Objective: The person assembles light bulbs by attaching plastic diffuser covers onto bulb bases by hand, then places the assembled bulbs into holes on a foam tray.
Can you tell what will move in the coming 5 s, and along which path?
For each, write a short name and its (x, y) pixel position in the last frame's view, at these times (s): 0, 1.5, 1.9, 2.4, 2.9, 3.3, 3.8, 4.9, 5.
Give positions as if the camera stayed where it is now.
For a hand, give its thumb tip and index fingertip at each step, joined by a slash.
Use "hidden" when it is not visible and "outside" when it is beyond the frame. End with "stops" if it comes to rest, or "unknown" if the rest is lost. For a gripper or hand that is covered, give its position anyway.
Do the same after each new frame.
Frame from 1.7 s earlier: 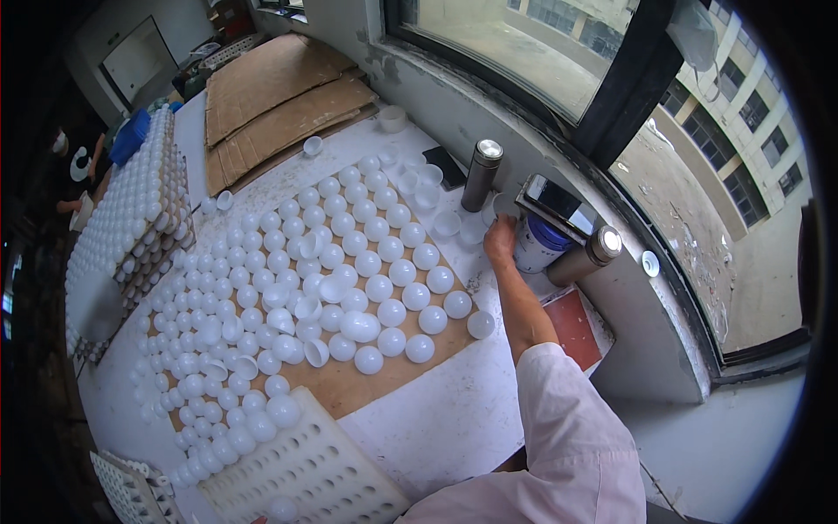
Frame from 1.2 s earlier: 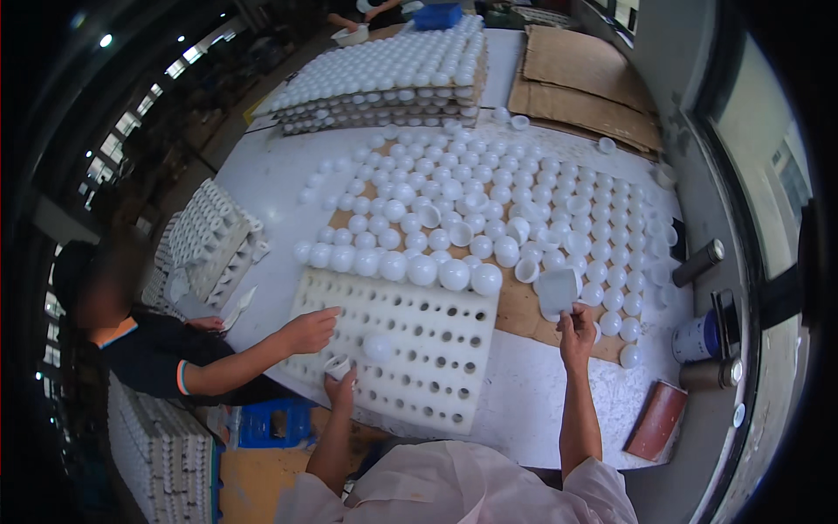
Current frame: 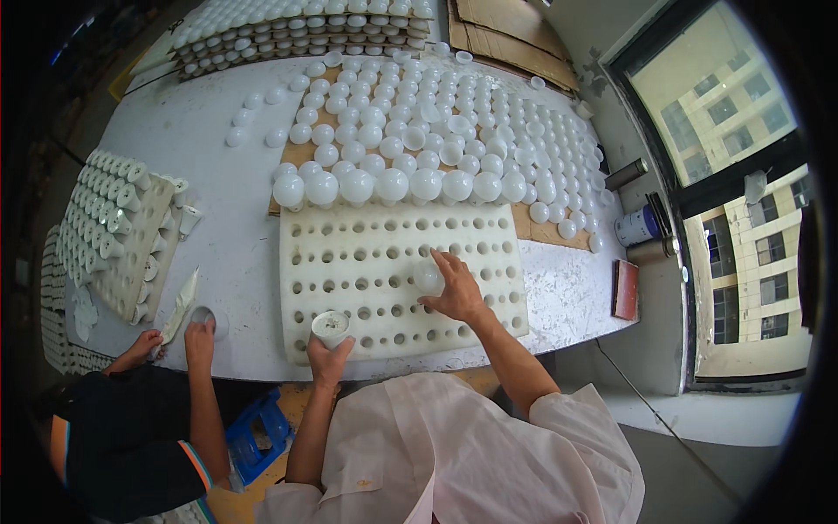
white LED bulb base: (330, 329) (383, 296) (407, 326) (401, 337) (395, 338) (394, 336) (398, 339) (350, 252) (338, 248)
white dome diffuser cover: (428, 278) (459, 284) (448, 313) (435, 331) (421, 342) (415, 341) (424, 343) (356, 234) (342, 229)
left hand: (348, 340)/(340, 325) (401, 305)/(386, 287) (422, 353)/(417, 317) (413, 367)/(407, 329) (412, 366)/(397, 341) (417, 354)/(399, 338) (416, 347)/(404, 342) (320, 316)/(327, 318) (314, 317)/(319, 318)
right hand: (428, 297)/(435, 252) (448, 300)/(458, 265) (449, 342)/(439, 289) (433, 360)/(420, 310) (422, 367)/(407, 318) (414, 361)/(401, 316) (410, 360)/(408, 324) (346, 258)/(366, 211) (334, 253)/(350, 206)

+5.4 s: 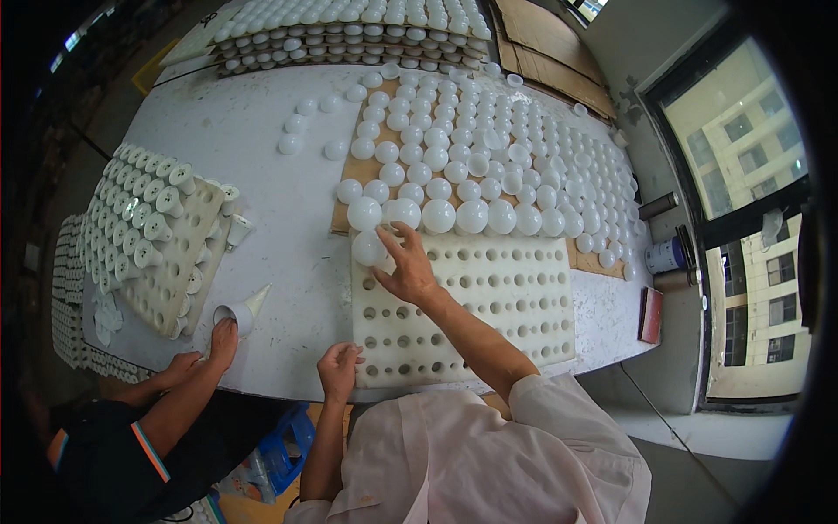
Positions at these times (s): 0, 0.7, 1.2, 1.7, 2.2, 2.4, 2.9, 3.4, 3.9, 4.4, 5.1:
white LED bulb base: (240, 228) (240, 228) (246, 227) (339, 287) (463, 361) (463, 365) (450, 373) (446, 373) (446, 374) (448, 375) (445, 384)
white dome diffuser cover: hidden (492, 330) (499, 324) (508, 311) (488, 343) (483, 351) (467, 364) (459, 370) (454, 373) (456, 375) (456, 387)
left hand: (354, 348)/(355, 345) (263, 242)/(249, 232) (254, 240)/(237, 234) (324, 295)/(328, 275) (443, 381)/(444, 356) (443, 384)/(443, 363) (441, 391)/(436, 367) (447, 388)/(435, 363) (450, 386)/(431, 368) (453, 388)/(434, 370) (445, 388)/(431, 383)
right hand: (381, 270)/(383, 230) (483, 347)/(495, 313) (486, 341)/(503, 309) (507, 337)/(499, 285) (483, 374)/(472, 322) (478, 379)/(467, 330) (463, 392)/(451, 341) (455, 390)/(443, 350) (448, 388)/(443, 347) (450, 389)/(444, 354) (442, 397)/(443, 363)

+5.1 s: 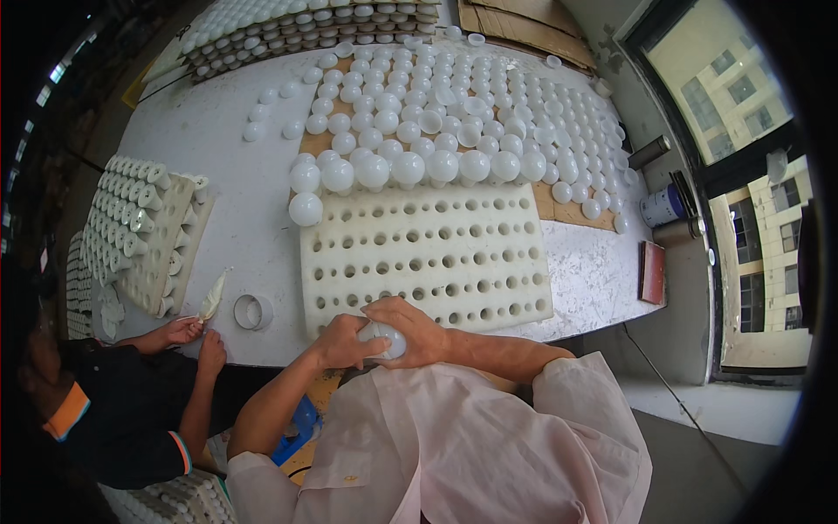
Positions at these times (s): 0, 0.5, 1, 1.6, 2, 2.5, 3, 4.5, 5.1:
white LED bulb base: (367, 335) (370, 348) (362, 337) (354, 319) (373, 263) hidden hidden hidden hidden
white dome diffuser cover: (389, 342) (392, 350) (378, 316) (362, 292) (388, 241) (365, 191) stops
white foam tray with holes: (426, 253) (426, 253) (426, 253) (426, 253) (426, 253) (426, 253) (426, 256) (445, 249) (445, 249)
left hand: (384, 344)/(377, 341) (393, 363)/(383, 354) (360, 308)/(393, 328) (334, 286)/(374, 296) (342, 302)/(361, 312) (307, 307)/(306, 302) (311, 276)/(311, 274) (292, 213)/(286, 210) (293, 230)/(286, 226)
right hand: (383, 354)/(369, 314) (388, 361)/(374, 339) (374, 343)/(359, 299) (362, 327)/(356, 263) (372, 272)/(384, 223) (365, 230)/(364, 188) (522, 252)/(531, 260) (552, 229)/(553, 210) (554, 236)/(553, 215)

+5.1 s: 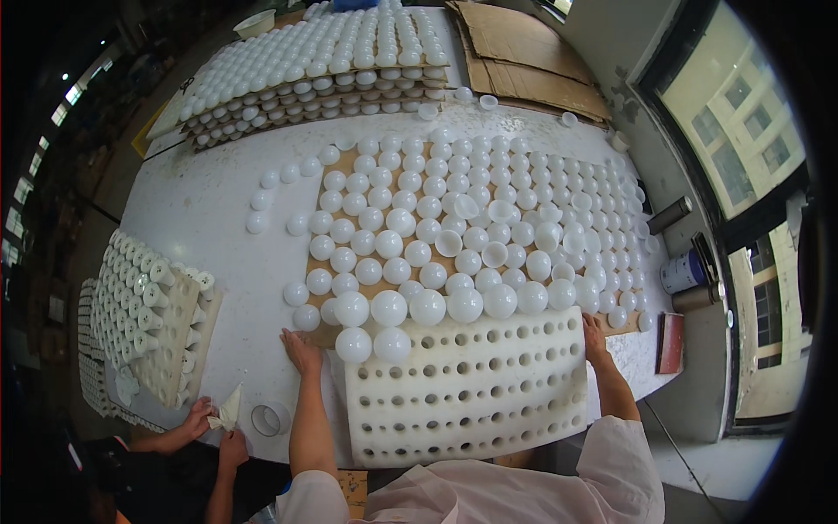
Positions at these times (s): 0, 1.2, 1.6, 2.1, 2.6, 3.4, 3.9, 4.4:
cardboard sheet of diffuser covers: (478, 238) (488, 248) (440, 244) stops
white dome diffuser cover: (296, 295) (296, 295) (286, 310) (288, 314) (306, 310) stops
white dome diffuser cover: (257, 223) (257, 223) (257, 223) (257, 223) (257, 223) (263, 204) (395, 241) (411, 275)
left hand: (306, 340)/(298, 334) (295, 340)/(286, 335) (316, 310)/(289, 297) (318, 325)/(296, 309) (280, 273)/(263, 264) (270, 210)/(251, 204) (390, 258)/(389, 227) (369, 212)/(367, 189)
right hand: (576, 338)/(575, 315) (591, 345)/(597, 327) (543, 395)/(557, 370) (532, 400)/(538, 376) (506, 399)/(517, 374) (502, 413)/(513, 386) stops

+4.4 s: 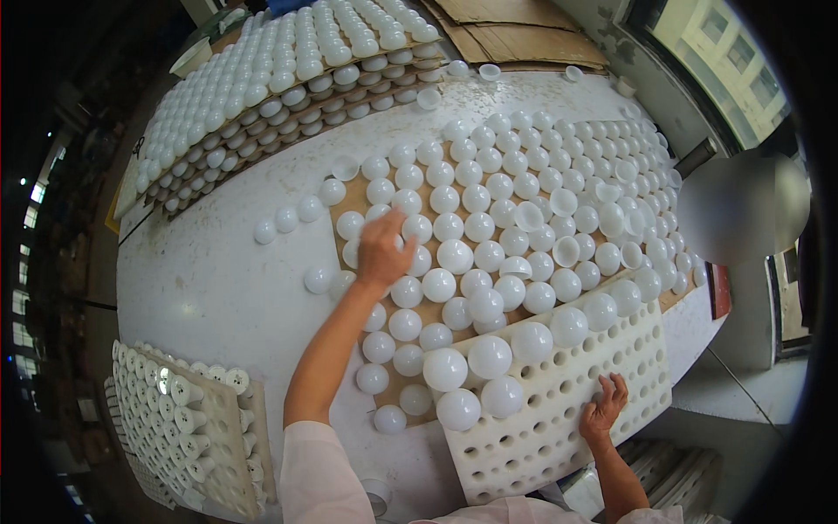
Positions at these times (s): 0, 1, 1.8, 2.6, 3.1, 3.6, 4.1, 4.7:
white dome diffuser cover: (264, 231) (347, 261) (481, 236) (518, 294) hidden hidden hidden hidden
pair of white diffuser covers: (338, 179) (338, 179) (338, 179) (343, 186) (600, 261) (719, 324) (679, 288) hidden
left hand: (411, 242)/(401, 215) (368, 268)/(351, 229) (482, 230)/(477, 198) (338, 191)/(326, 173) (537, 314)/(537, 256) (687, 348)/(695, 323) (654, 309)/(664, 286) (454, 438)/(437, 426)
right hand: (595, 408)/(603, 381) (597, 416)/(604, 387) (596, 419)/(604, 391) (594, 421)/(602, 393) (584, 413)/(595, 387) (583, 433)/(592, 416) (649, 417)/(653, 409) (603, 413)/(600, 409)

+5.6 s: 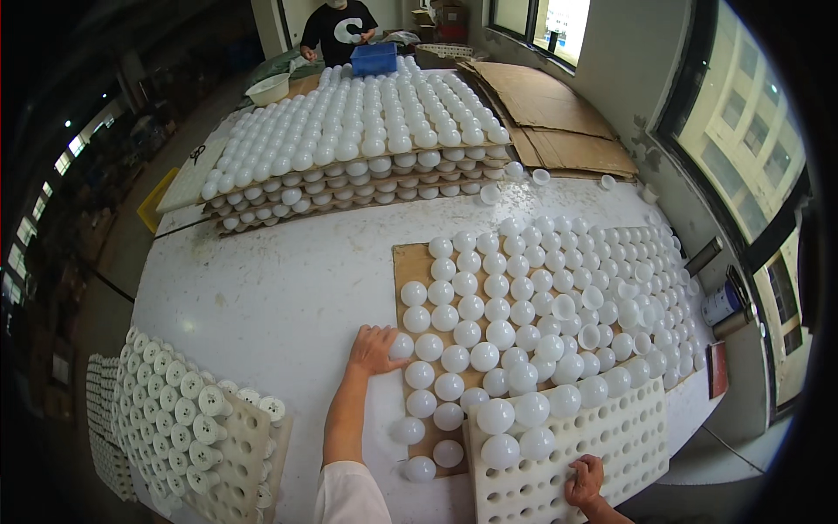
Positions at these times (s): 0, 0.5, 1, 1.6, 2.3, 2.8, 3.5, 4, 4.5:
translucent plastic ring: outside outside outside outside outside outside outside outside (662, 410)
white dome diffuser cover: (398, 346) (394, 369) (613, 476) (639, 444) (634, 453) (637, 458) stops
white dome diffuser cover: (400, 371) (392, 377) (586, 476) (609, 465) stops
white dome diffuser cover: (419, 469) (419, 469) (419, 469) (419, 469) (404, 419) (421, 463) (593, 465) (605, 465) (618, 465)
left hand: (404, 362)/(393, 334) (417, 382)/(383, 351) (608, 482)/(602, 461) (549, 481)/(542, 472) (419, 425)/(388, 420) (435, 475)/(400, 462) (584, 475)/(580, 454) (524, 519)/(514, 511) (483, 516)/(473, 502)
right hand: (577, 479)/(575, 467) (567, 474)/(567, 463) (607, 462)/(595, 442) (630, 443)/(629, 428) (641, 447)/(650, 434) (630, 464)/(649, 443) (657, 439)/(670, 424) (575, 498)/(573, 480) (662, 437)/(673, 431)

